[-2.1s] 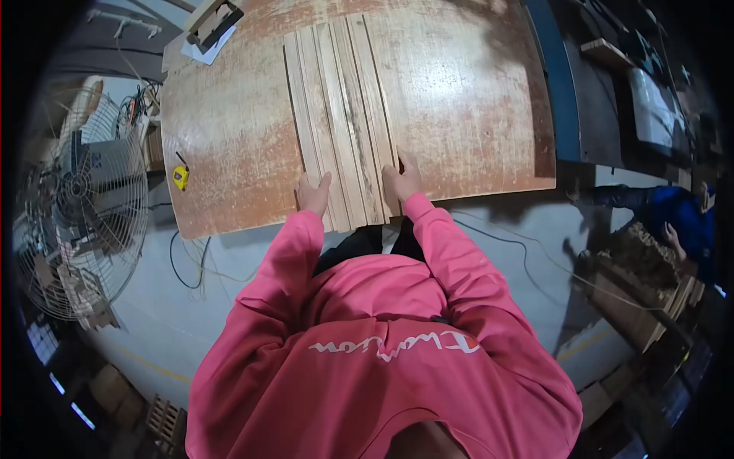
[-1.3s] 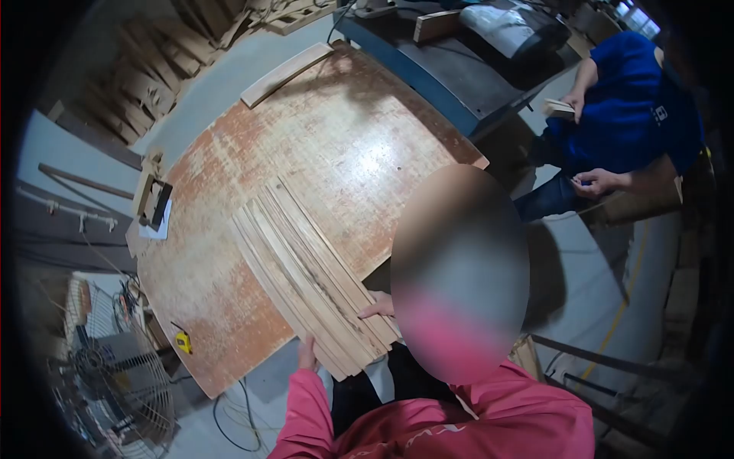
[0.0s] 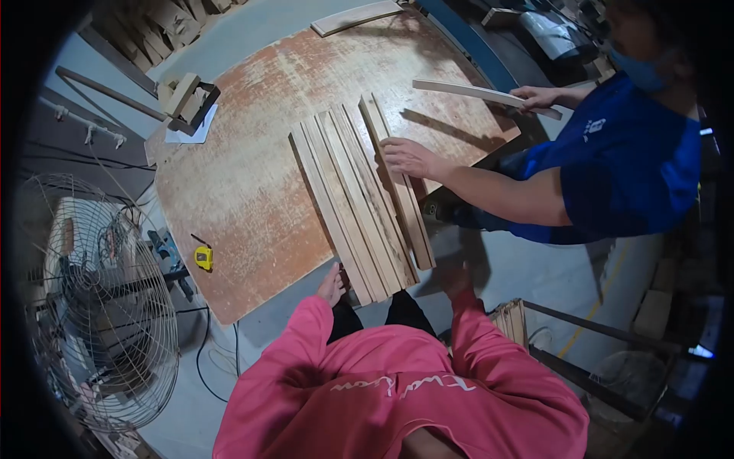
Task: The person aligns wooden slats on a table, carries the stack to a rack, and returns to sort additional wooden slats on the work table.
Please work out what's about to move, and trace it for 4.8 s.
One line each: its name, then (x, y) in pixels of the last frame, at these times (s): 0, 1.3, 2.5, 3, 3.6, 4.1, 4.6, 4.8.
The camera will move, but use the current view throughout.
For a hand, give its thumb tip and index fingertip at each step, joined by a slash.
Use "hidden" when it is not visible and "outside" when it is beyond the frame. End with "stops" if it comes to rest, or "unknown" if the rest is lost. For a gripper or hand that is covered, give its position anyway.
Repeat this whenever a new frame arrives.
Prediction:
left hand: (333, 264)/(347, 267) (346, 254)/(330, 260) (361, 253)/(327, 250) stops
right hand: (464, 262)/(450, 264) (403, 260)/(419, 252) (394, 266)/(403, 238) (394, 263)/(403, 237) (393, 265)/(402, 239) stops

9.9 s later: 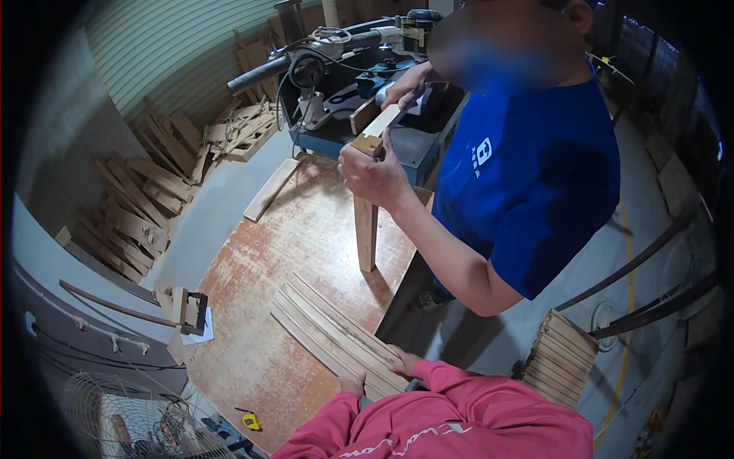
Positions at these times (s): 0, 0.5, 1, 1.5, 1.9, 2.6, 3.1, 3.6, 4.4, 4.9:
bundle of grooved wooden slats: (336, 340) (336, 339) (334, 338) (335, 338) (334, 339) (340, 340) (344, 340) (347, 339) (398, 379) (488, 410)
single grooved wooden slat: (366, 212) (366, 212) (366, 212) (366, 212) (366, 212) (366, 212) (312, 294) (290, 320) (478, 391) (526, 439)
left hand: (364, 375)/(338, 381) (365, 374)/(338, 380) (361, 373)/(341, 381) (364, 372)/(338, 381) (362, 373)/(337, 380) (363, 374)/(344, 383) (366, 379)/(362, 385) (356, 380)/(363, 376) (377, 416)/(387, 419) (461, 420)/(456, 420)
right hand: (390, 368)/(391, 345) (390, 369)/(390, 348) (391, 368)/(391, 346) (391, 368)/(391, 346) (392, 369)/(391, 347) (395, 357)/(395, 340) (399, 317)/(399, 299) (393, 342)/(389, 336) (433, 413)/(429, 405) (479, 452)/(477, 443)

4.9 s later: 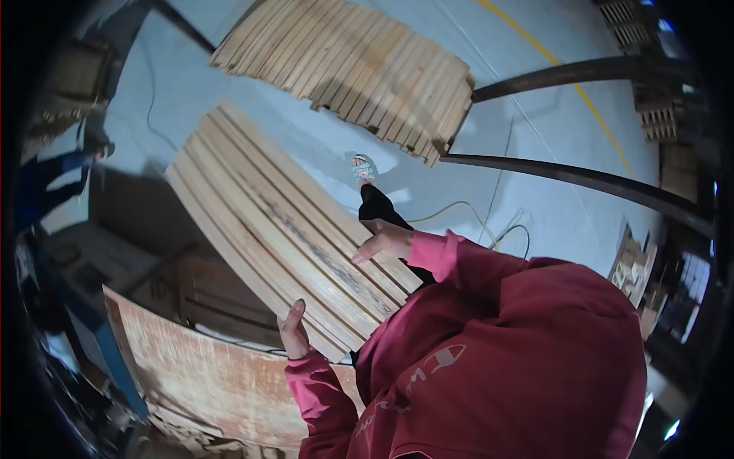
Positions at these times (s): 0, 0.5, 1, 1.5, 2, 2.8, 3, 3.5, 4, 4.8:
bundle of grooved wooden slats: (287, 229) (332, 204) (360, 172) (237, 63) (202, 32) (209, 32) stops
single grooved wooden slat: (321, 197) (364, 202) (396, 173) (246, 41) (210, 24) (213, 25) (213, 20) (327, 33) (459, 96) (460, 111)
left hand: (297, 306)/(303, 296) (290, 270)/(296, 258) (301, 225)/(307, 213) (190, 104)/(198, 105) (167, 50)/(169, 51) (183, 53)/(177, 49) (194, 40)/(190, 36) (304, 81)/(311, 83) (435, 132)/(430, 134) (328, 183)/(325, 182)
right hand: (359, 262)/(347, 250) (371, 281)/(366, 261) (376, 254)/(367, 238) (244, 112)/(245, 108) (193, 58)/(198, 56) (190, 66)/(196, 64) (197, 67)/(201, 66) (283, 114)/(312, 107) (415, 147)/(441, 154) (434, 151)/(453, 157)

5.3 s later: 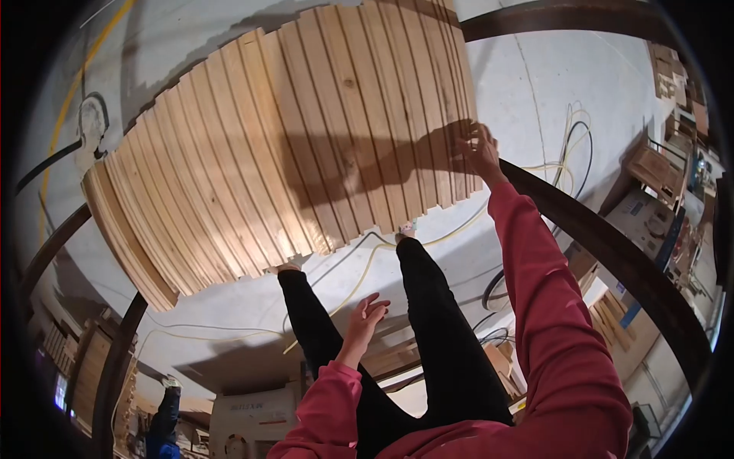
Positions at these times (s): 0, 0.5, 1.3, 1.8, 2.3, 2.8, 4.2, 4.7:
single grooved wooden slat: (455, 92) (354, 99) hidden hidden hidden hidden hidden hidden
left hand: (383, 307)/(380, 294) (304, 349)/(289, 338) (263, 362)/(250, 353) (299, 363)/(286, 363) (324, 427)/(337, 415) (340, 411)/(340, 406) outside outside
right hand: (459, 142)/(474, 122) (212, 208)/(210, 203) (144, 252)/(146, 227) (349, 254)/(337, 240) (237, 327)/(239, 322) (208, 361)/(210, 353) (241, 413)/(238, 407) (258, 398)/(256, 393)

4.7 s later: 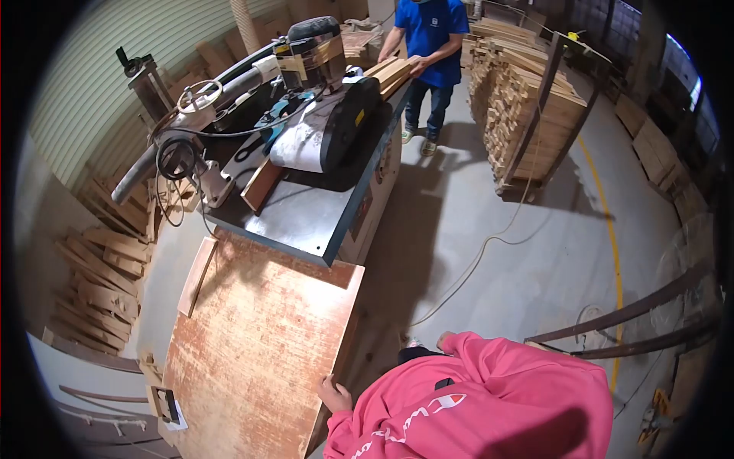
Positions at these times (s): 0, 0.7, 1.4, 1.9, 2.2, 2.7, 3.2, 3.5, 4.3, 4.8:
left hand: (339, 387)/(334, 376) (341, 357)/(331, 345) (351, 379)/(336, 371) (332, 387)/(314, 378) (319, 389)/(300, 382) (320, 390)/(303, 381) (319, 390)/(313, 387) stops
right hand: (440, 346)/(440, 344) (436, 310)/(436, 309) (434, 308)/(435, 309) (418, 327)/(419, 324) (417, 330)/(420, 327) (422, 332)/(427, 331) (414, 325)/(416, 321) (415, 325)/(416, 319) (421, 326)/(425, 326) (423, 325)/(422, 323)

